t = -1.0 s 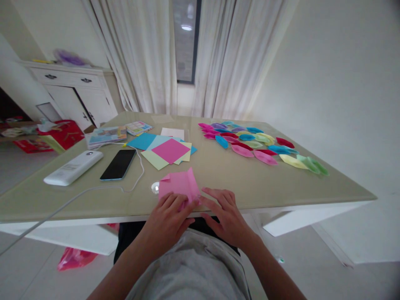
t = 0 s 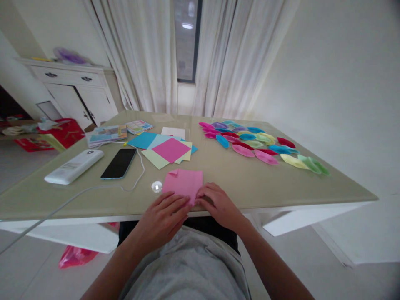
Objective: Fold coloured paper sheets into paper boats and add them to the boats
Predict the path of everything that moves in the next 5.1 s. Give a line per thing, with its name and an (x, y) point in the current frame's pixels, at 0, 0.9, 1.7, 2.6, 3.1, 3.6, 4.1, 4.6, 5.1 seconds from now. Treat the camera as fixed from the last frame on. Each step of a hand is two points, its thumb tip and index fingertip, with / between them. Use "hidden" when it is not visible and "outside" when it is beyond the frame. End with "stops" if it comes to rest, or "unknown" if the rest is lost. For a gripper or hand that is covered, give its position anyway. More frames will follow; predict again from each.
left hand: (185, 213)/(195, 205) (182, 216)/(193, 210) (187, 217)/(196, 206) (190, 218)/(197, 205) (188, 217)/(195, 204) (186, 217)/(195, 203) (185, 217)/(195, 203) (185, 215)/(195, 205) (164, 211)/(188, 207)
right hand: (195, 200)/(196, 202) (195, 198)/(198, 197) (194, 197)/(198, 198) (198, 211)/(193, 202) (196, 210)/(194, 198) (196, 210)/(192, 198) (196, 210)/(193, 199) stops

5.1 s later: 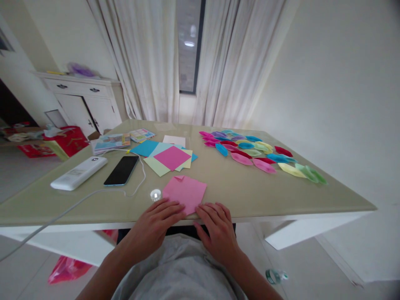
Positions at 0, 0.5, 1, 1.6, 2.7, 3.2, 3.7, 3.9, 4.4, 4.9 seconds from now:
left hand: (164, 219)/(188, 214) (176, 222)/(185, 219) (173, 218)/(177, 215) (176, 220)/(182, 219) (179, 209)/(183, 209) (180, 208)/(182, 209) (180, 208)/(181, 210) (181, 208)/(182, 210) (181, 204)/(182, 200) (173, 202)/(175, 198)
right hand: (197, 221)/(193, 210) (193, 218)/(190, 212) (195, 222)/(194, 208) (195, 225)/(191, 214) (191, 227)/(185, 216) (192, 226)/(185, 217) (194, 225)/(188, 215) (194, 226)/(187, 214) (194, 226)/(185, 218) (193, 225)/(186, 218)

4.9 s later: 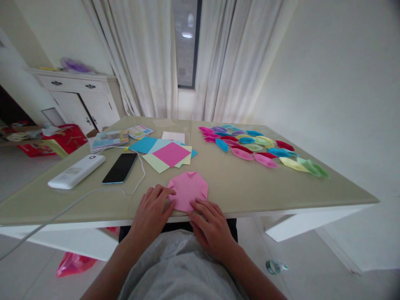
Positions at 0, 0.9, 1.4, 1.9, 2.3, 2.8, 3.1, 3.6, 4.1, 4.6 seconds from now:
pink origami paper: (188, 192) (190, 194) (190, 194) (192, 200) (193, 214) (195, 219) (197, 217) (194, 221) (208, 201) (205, 202)
left hand: (173, 199)/(175, 194) (176, 196)/(178, 198) (180, 192)/(181, 188) (180, 192)/(180, 196) (175, 211)/(177, 211) (179, 222)/(179, 225) (192, 229)/(193, 228) (199, 239)/(195, 247) (188, 229)/(178, 214) (181, 221)/(179, 207)
right hand: (194, 221)/(186, 215) (206, 191)/(203, 194) (199, 189)/(201, 186) (203, 191)/(205, 196) (209, 200)/(212, 207) (213, 200)/(215, 207) (200, 209)/(196, 224) (211, 193)/(210, 214) (227, 189)/(219, 203) (221, 194)/(212, 206)

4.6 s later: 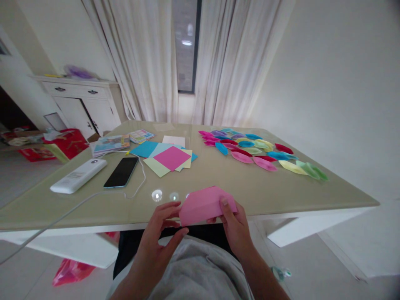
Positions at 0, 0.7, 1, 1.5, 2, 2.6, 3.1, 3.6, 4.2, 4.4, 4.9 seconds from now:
pink origami paper: (206, 206) (199, 210) (192, 201) (186, 199) stops
left hand: (182, 226)/(180, 211) (177, 217)/(172, 218) (172, 214)/(173, 209) (174, 219)/(182, 208) (173, 220)/(181, 209) (175, 219)/(180, 216) (172, 223)/(182, 220) (176, 224)/(183, 221) (178, 222)/(183, 220) (179, 222)/(184, 219) (174, 228)/(184, 221)
right hand: (221, 198)/(212, 210) (215, 201)/(210, 196) (196, 223)/(197, 207) (186, 220)/(183, 215) (188, 218)/(184, 217) (188, 219)/(185, 221) (185, 210)/(186, 214) (187, 208)/(188, 210) stops

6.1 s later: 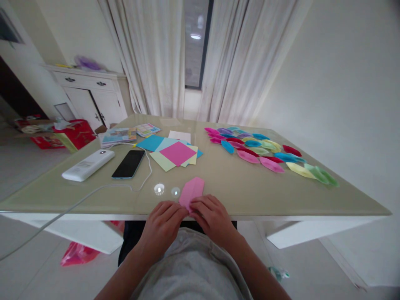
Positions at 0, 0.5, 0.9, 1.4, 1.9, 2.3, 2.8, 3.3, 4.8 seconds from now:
pink origami paper: (191, 195) (193, 205) (185, 199) (188, 204) (188, 208) (186, 213) (187, 227) (200, 202) (195, 207)
left hand: (184, 211)/(190, 212) (179, 223)/(194, 242) (191, 229)/(196, 236) (194, 229)/(196, 246) (192, 230)/(196, 249) (193, 232)/(197, 250) (184, 211)/(184, 220) (187, 208)/(187, 208) (185, 214)/(190, 202)
right hand: (190, 211)/(188, 210) (205, 228)/(198, 222) (211, 223)/(213, 216) (196, 227)/(195, 247) (201, 221)/(198, 232) (196, 221)/(199, 241) (189, 222)/(198, 233) (192, 188)/(191, 191) (193, 198)/(191, 199)

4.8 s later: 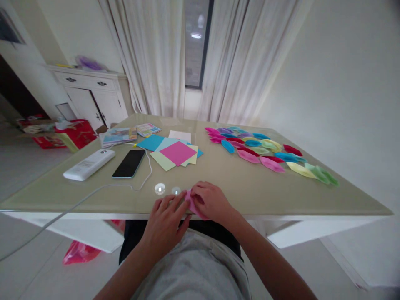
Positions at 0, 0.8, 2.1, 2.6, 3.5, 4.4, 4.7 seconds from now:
pink origami paper: (196, 207) (200, 211) (194, 248) (194, 246) (192, 238) (194, 248) (195, 247)
left hand: (186, 213)/(190, 202) (184, 213)/(189, 207) (188, 214)/(188, 215) (190, 214)/(188, 215) (193, 221)/(192, 227) (187, 218)/(189, 215) (194, 222)/(195, 223)
right hand: (193, 197)/(191, 199) (195, 193)/(193, 194) (202, 228)/(192, 228) (197, 230)/(190, 229) (195, 224)/(198, 236) (200, 224)/(205, 236) (198, 224)/(200, 234)

